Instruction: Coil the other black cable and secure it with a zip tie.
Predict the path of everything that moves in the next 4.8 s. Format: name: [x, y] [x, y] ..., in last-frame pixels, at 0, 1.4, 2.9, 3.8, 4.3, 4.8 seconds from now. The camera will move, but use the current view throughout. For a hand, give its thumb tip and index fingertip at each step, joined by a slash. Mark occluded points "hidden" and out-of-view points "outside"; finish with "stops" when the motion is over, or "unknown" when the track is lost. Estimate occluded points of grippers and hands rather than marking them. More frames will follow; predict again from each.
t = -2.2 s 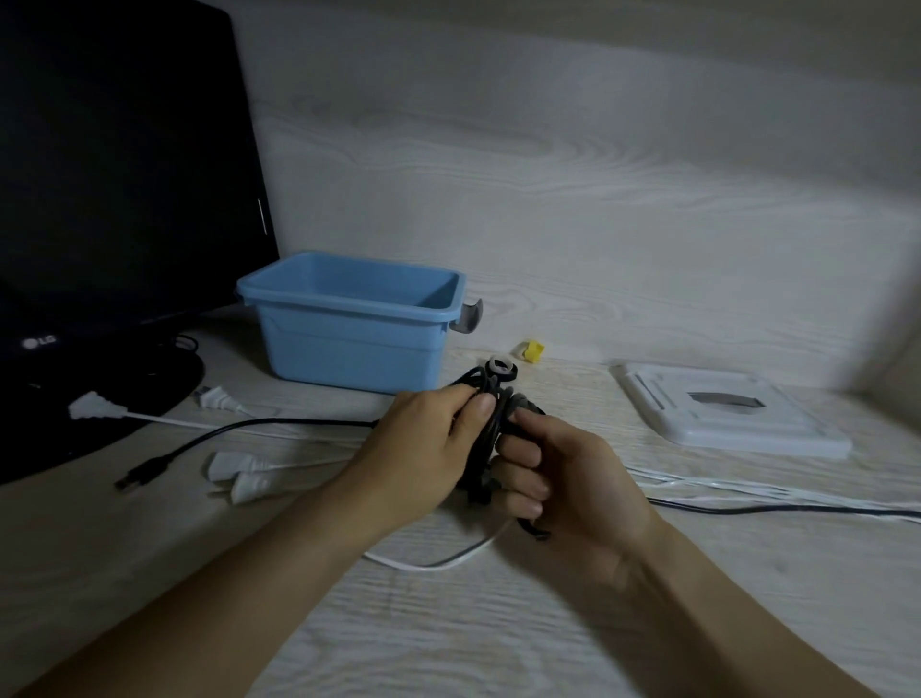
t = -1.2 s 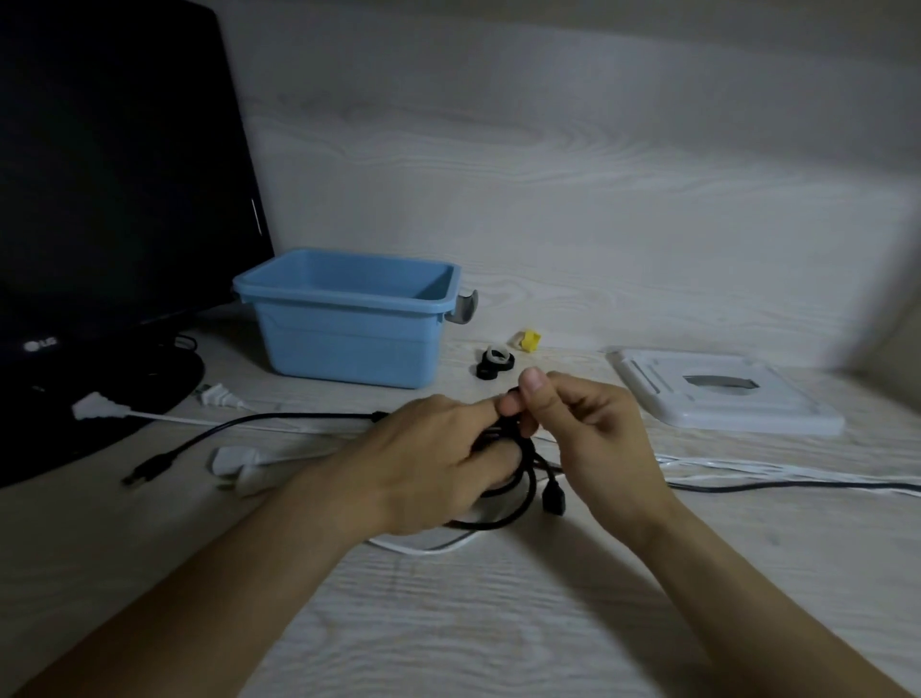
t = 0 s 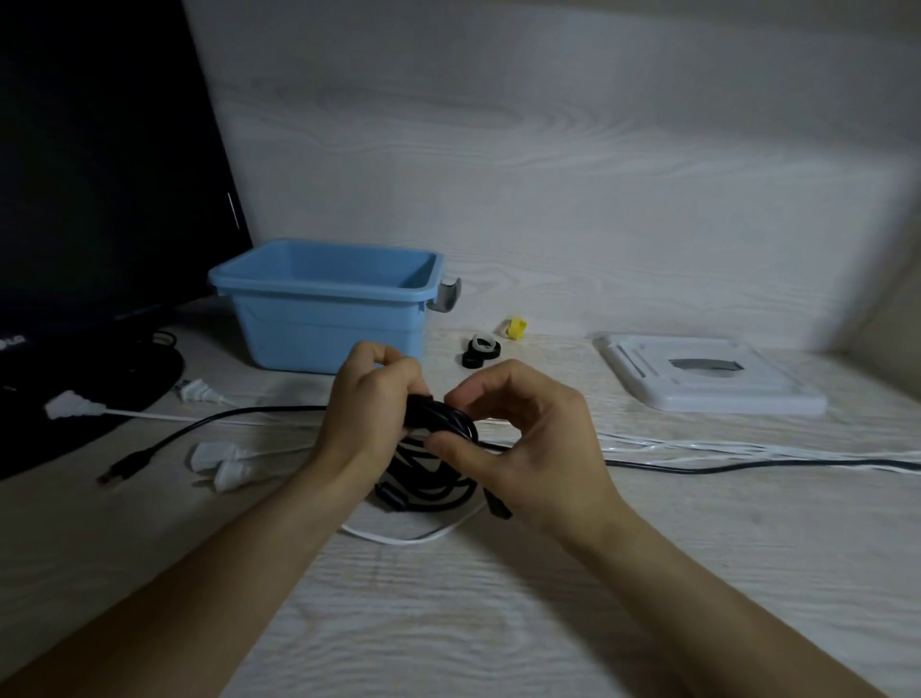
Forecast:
coiled black cable: [429, 453] [447, 397] [462, 459] [464, 474] [470, 461] [465, 435]
left hand: [422, 377]/[416, 374] [439, 369]/[446, 393] [461, 350]/[455, 421] [503, 429]/[511, 420] [476, 368]/[472, 418] [470, 382]/[489, 403]
right hand: [430, 442]/[453, 406] [459, 422]/[445, 417] [460, 405]/[450, 440] [471, 382]/[446, 414] [476, 427]/[473, 383] [475, 414]/[469, 370]

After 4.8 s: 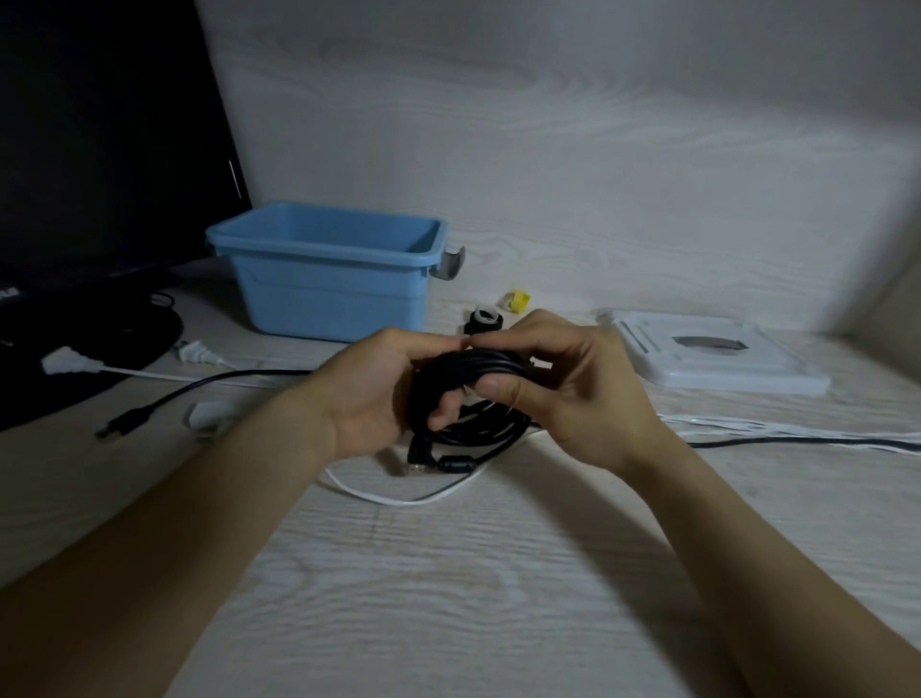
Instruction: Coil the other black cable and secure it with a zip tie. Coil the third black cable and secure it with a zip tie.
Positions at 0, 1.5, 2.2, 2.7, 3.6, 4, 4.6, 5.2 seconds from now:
coiled black cable: [468, 396] [479, 395] [334, 199] [331, 213] [325, 237] stops
black USB cable: [281, 373] [281, 373] [281, 373] [281, 373] [530, 279] [532, 262] [494, 348] [414, 280]
white power cord: [414, 501] [414, 501] [414, 501] [414, 501] [414, 501] [414, 501] [457, 511] [413, 428]
left hand: [473, 346]/[492, 369] [484, 332]/[475, 387] [341, 210]/[337, 205] [369, 198]/[365, 222] [425, 319]/[410, 319] [386, 279]/[380, 324] [377, 293]/[365, 327] [381, 235]/[380, 271]
right hand: [477, 378]/[473, 333] [488, 365]/[485, 325] [503, 368]/[514, 330] [505, 376]/[504, 358] [645, 297]/[627, 294] [582, 331]/[579, 341] [506, 457]/[521, 372] [468, 396]/[489, 406]

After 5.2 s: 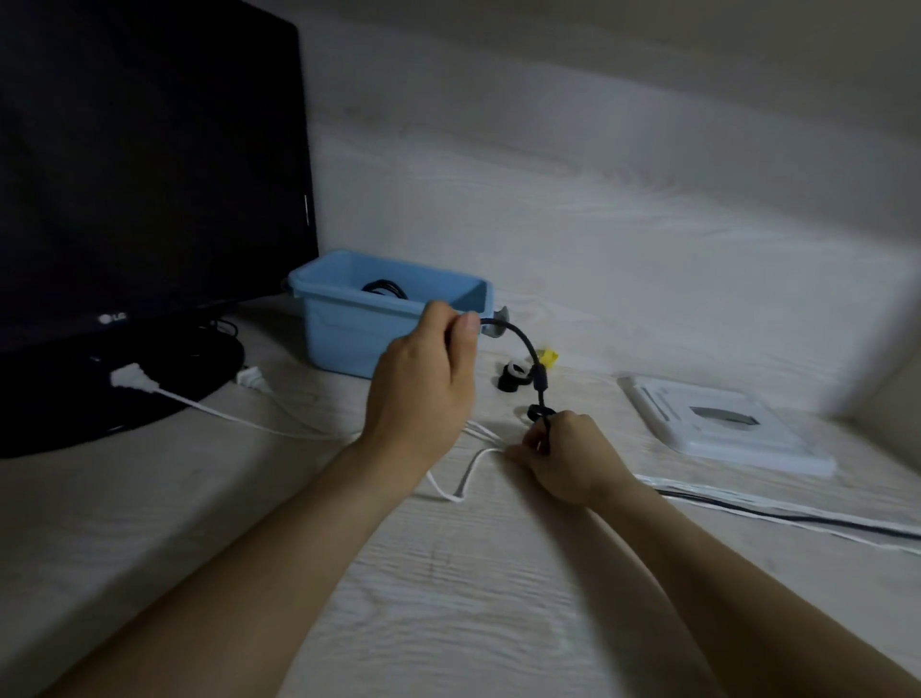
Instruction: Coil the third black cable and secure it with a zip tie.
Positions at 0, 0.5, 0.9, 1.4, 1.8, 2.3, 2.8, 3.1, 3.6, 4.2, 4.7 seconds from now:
black USB cable: [535, 367] [472, 388] [493, 372] [523, 374] [533, 387] [526, 383] [454, 444] [519, 389] [559, 446] [543, 444] [469, 344]
white power cord: [468, 475] [410, 400] [485, 438] stops
left hand: [472, 309]/[463, 337] [452, 454]/[450, 478] [386, 427]/[384, 425] [431, 349]/[409, 389] [478, 365]/[478, 389] [376, 324]/[381, 337] [450, 323]/[477, 320] [504, 409]/[512, 435] [539, 395]/[525, 439] [517, 389]/[490, 410] [367, 325]/[371, 358]
right hand: [507, 447]/[525, 458] [478, 418]/[480, 430] [520, 401]/[514, 414] [556, 418]/[558, 452] [547, 445]/[549, 467] [579, 409]/[590, 429] [505, 484]/[517, 508] [520, 462]/[527, 479] [575, 405]/[548, 412] [566, 405]/[551, 425] [598, 403]/[603, 415]

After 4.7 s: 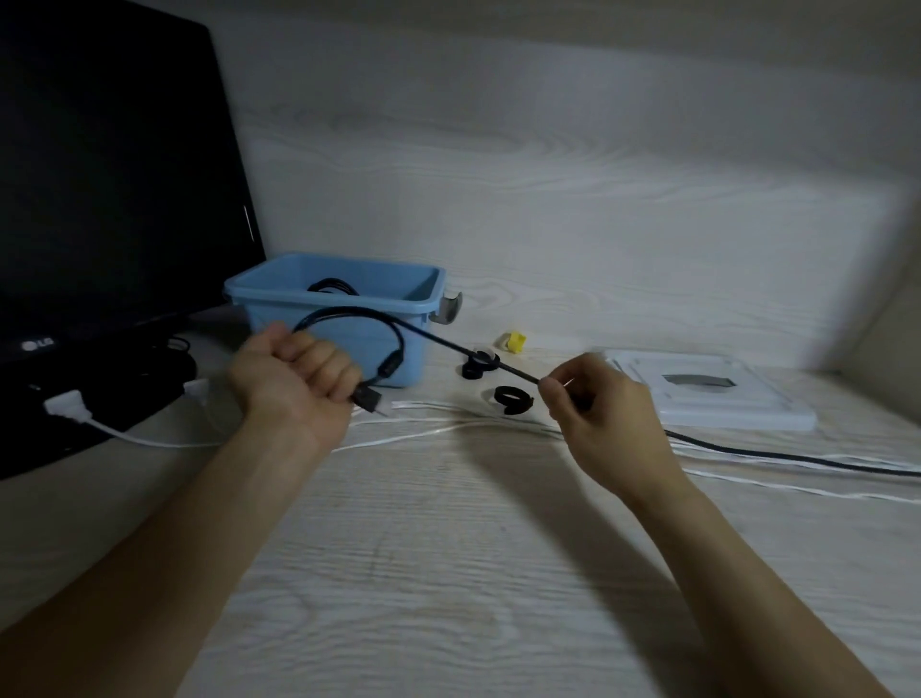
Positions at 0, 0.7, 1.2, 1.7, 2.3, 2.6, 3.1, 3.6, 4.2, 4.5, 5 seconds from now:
black USB cable: [391, 331] [395, 411] [458, 439] [464, 455] [480, 442] [476, 442] [474, 449] [445, 396] [373, 385] [401, 388] [445, 445]
left hand: [291, 323]/[288, 355] [376, 327]/[408, 334] [478, 395]/[486, 468] [474, 396]/[456, 443] [470, 366]/[506, 415] [485, 385]/[521, 406] [465, 374]/[487, 429] [402, 355]/[381, 379] [327, 312]/[358, 328] [398, 334]/[421, 343] [482, 403]/[464, 459]
right hand: [543, 379]/[549, 391] [447, 451]/[466, 494] [477, 397]/[495, 412] [486, 411]/[483, 419] [507, 378]/[494, 412] [524, 366]/[500, 407] [499, 376]/[502, 427] [513, 393]/[517, 390] [465, 463]/[455, 473] [439, 466]/[440, 481] [460, 421]/[495, 377]

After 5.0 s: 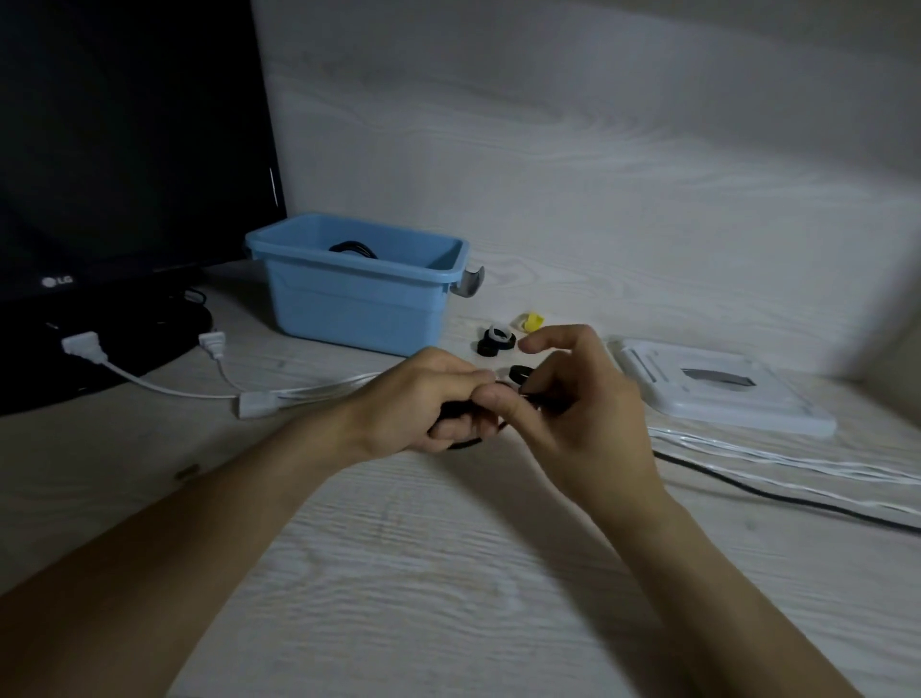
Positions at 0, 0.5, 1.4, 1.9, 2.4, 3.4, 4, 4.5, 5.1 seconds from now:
black USB cable: [463, 414] [485, 420] [443, 347] [357, 347] [443, 331] [486, 454] [476, 395] [351, 297] [401, 321]
left hand: [503, 376]/[481, 430] [491, 343]/[442, 391] [399, 299]/[373, 331] [294, 301]/[303, 313] [474, 374]/[485, 374] [507, 392]/[470, 432] [453, 330]/[423, 357] [280, 273]/[289, 299] [344, 263]/[370, 303]
right hand: [482, 391]/[520, 350] [518, 396]/[516, 435] [538, 360]/[546, 392] [476, 464]/[456, 462] [473, 439]/[440, 426] [511, 398]/[480, 424] [516, 366]/[515, 393] [537, 375]/[532, 390] [432, 487]/[451, 502]

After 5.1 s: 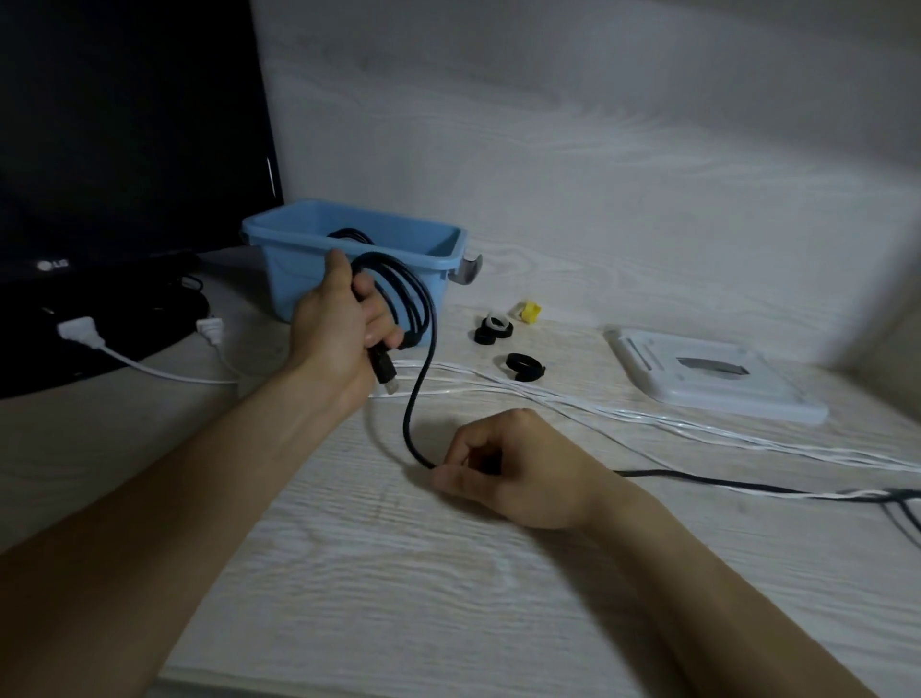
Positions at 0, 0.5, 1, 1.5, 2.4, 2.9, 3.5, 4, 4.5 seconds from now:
black USB cable: [400, 305] [455, 342] [439, 339] [423, 327] [468, 358] [482, 416] [493, 412] [408, 322] [412, 314]
left hand: [343, 247]/[369, 287] [418, 280]/[403, 320] [413, 279]/[402, 321] [361, 285]/[368, 290] [486, 355]/[475, 390] [489, 315]/[465, 379] [490, 330]/[490, 371] [360, 283]/[368, 307] [356, 268]/[384, 280]
right hand: [431, 468]/[449, 484] [484, 362]/[481, 357] [532, 336]/[510, 340] [463, 417]/[456, 356] [458, 404]/[485, 393] [499, 369]/[494, 360] [523, 338]/[489, 364] [547, 355]/[548, 368] [514, 374]/[522, 424]

